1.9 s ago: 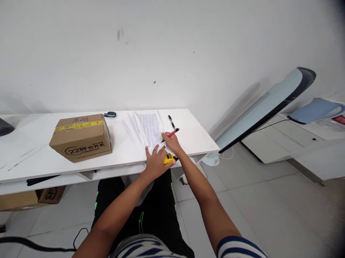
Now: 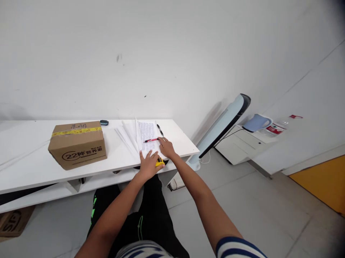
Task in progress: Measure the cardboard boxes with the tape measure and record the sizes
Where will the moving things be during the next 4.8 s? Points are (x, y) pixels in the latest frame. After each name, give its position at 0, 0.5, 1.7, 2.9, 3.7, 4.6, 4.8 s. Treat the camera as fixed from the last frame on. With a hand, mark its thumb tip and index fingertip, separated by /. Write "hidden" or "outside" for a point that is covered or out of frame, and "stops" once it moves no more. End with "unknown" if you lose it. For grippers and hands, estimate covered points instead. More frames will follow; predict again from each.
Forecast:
small cardboard box with yellow tape: (79, 145) (79, 145) (88, 152) (75, 154) hidden (77, 150) (75, 152)
yellow tape measure: (160, 163) (159, 160) (50, 134) (54, 127) (48, 130) (94, 140) (88, 138)
red pen: (152, 140) (151, 139) (152, 147) stops
left hand: (164, 162)/(161, 156) (165, 162)/(161, 153) (62, 148)/(49, 139) (53, 150)/(18, 150) unknown
right hand: (161, 144)/(158, 137) (162, 146)/(156, 141) (49, 141)/(52, 130) (43, 128)/(57, 123) (45, 135)/(44, 119) (90, 148)/(87, 134) (84, 144)/(82, 129)

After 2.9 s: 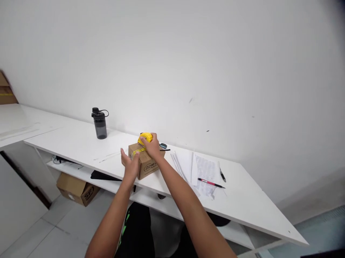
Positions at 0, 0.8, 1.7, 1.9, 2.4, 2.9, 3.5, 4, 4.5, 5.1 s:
small cardboard box with yellow tape: (146, 161) hidden (147, 158) (145, 159) (145, 164) (131, 162) (144, 160) (150, 160) (153, 159) (155, 156)
yellow tape measure: (146, 138) (142, 139) (163, 155) (160, 152) (140, 141) (137, 141) (139, 142) (143, 142) (153, 139) (177, 147)
right hand: (142, 138)/(147, 136) (140, 142)/(142, 132) (162, 162)/(162, 149) (159, 157)/(160, 145) (138, 144)/(142, 131) (136, 141)/(138, 134) (136, 146)/(137, 135) (143, 148)/(142, 138) (153, 144)/(153, 136) (177, 153)/(176, 144)

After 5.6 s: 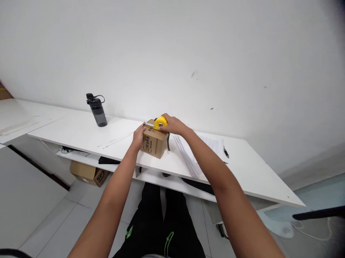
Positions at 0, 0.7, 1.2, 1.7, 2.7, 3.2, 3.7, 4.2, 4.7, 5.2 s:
small cardboard box with yellow tape: (155, 140) (154, 140) (156, 139) (155, 136) (155, 130) stops
yellow tape measure: (161, 123) (151, 121) (152, 118) (151, 117) (219, 177) (221, 180) stops
red pen: (213, 160) (213, 160) (213, 160) (213, 160) (212, 152) (235, 161) stops
left hand: (145, 128)/(146, 122) (146, 127)/(146, 121) (147, 127)/(148, 121) (148, 124)/(147, 119) (225, 182)/(220, 167) (228, 186)/(225, 170) stops
right hand: (159, 129)/(160, 120) (149, 127)/(156, 111) (150, 124)/(154, 112) (146, 121)/(151, 112) (224, 156)/(221, 152) (226, 151)/(222, 154) (220, 154)/(226, 164) (221, 155)/(227, 164) (222, 155)/(228, 164) (223, 156)/(230, 165)

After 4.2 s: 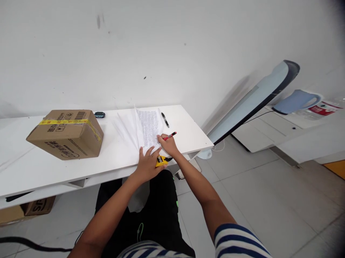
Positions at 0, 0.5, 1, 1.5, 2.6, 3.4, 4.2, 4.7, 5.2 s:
small cardboard box with yellow tape: (67, 135) (67, 135) (67, 135) (67, 135) (67, 135) (74, 152) (80, 148) (78, 151) (72, 150)
yellow tape measure: (161, 161) (161, 162) (162, 162) (162, 162) (153, 172) (36, 126) (97, 133) (70, 126) (45, 121)
red pen: (169, 136) (169, 137) (169, 137) (169, 137) (148, 141) hidden (127, 164) stops
left hand: (166, 165)/(163, 148) (167, 165)/(164, 149) (167, 165)/(163, 149) (167, 165)/(163, 150) (161, 184)/(152, 158) (33, 146)/(34, 135) (42, 143)/(54, 132) (40, 142)/(51, 131) (48, 150)/(39, 146)
right hand: (158, 136)/(164, 143) (158, 136)/(164, 143) (159, 137)/(166, 143) (160, 136)/(165, 143) (156, 139)/(154, 135) (29, 131)/(22, 117) (92, 139)/(93, 129) (60, 131)/(64, 115) (33, 123)/(41, 107)

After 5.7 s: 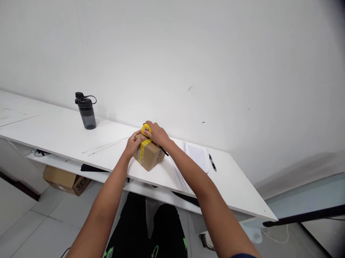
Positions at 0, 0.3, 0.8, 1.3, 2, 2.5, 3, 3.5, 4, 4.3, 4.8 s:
small cardboard box with yellow tape: (149, 152) (148, 153) (149, 151) (145, 149) (138, 159) (142, 160) (143, 157) (145, 157) (146, 140) stops
yellow tape measure: (146, 130) (153, 136) (170, 144) (148, 123) (138, 142) (142, 144) (167, 149) (132, 137) (203, 192) (202, 194) (214, 201)
left hand: (143, 137)/(142, 130) (143, 138)/(143, 131) (143, 138)/(143, 131) (130, 146)/(128, 137) (127, 152)/(119, 144) (131, 153)/(129, 142) (131, 152)/(128, 141) (135, 148)/(130, 139) (161, 176)/(161, 155) (208, 197)/(201, 185) (220, 207)/(213, 198)
right hand: (144, 131)/(145, 125) (152, 138)/(151, 131) (167, 144)/(166, 136) (146, 123)/(147, 114) (136, 142)/(137, 131) (143, 148)/(138, 139) (167, 152)/(162, 142) (133, 141)/(129, 133) (193, 208)/(229, 195) (228, 183)/(214, 167) (211, 174)/(205, 171)

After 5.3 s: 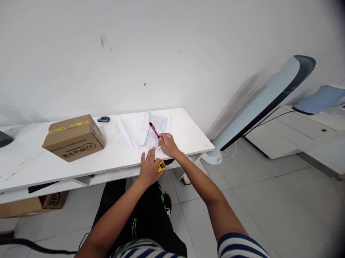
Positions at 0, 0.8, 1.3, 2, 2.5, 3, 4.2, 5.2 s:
yellow tape measure: (161, 166) (162, 169) (164, 171) (163, 169) (163, 171) (162, 172) hidden (165, 174)
red pen: (155, 131) (158, 129) (161, 129) (167, 143) (166, 143) (167, 142) (168, 142) (161, 138)
left hand: (164, 169)/(160, 162) (164, 172)/(164, 165) (163, 170)/(164, 164) (161, 166)/(163, 162) (162, 166)/(164, 164) (162, 165)/(164, 162) (161, 166)/(165, 162) (164, 177)/(164, 170)
right hand: (161, 138)/(157, 138) (162, 135)/(161, 132) (156, 139)/(157, 137) (158, 137)/(157, 145) (156, 140)/(161, 148) (157, 140)/(162, 148) (159, 141)/(163, 148) (158, 137)/(160, 129)

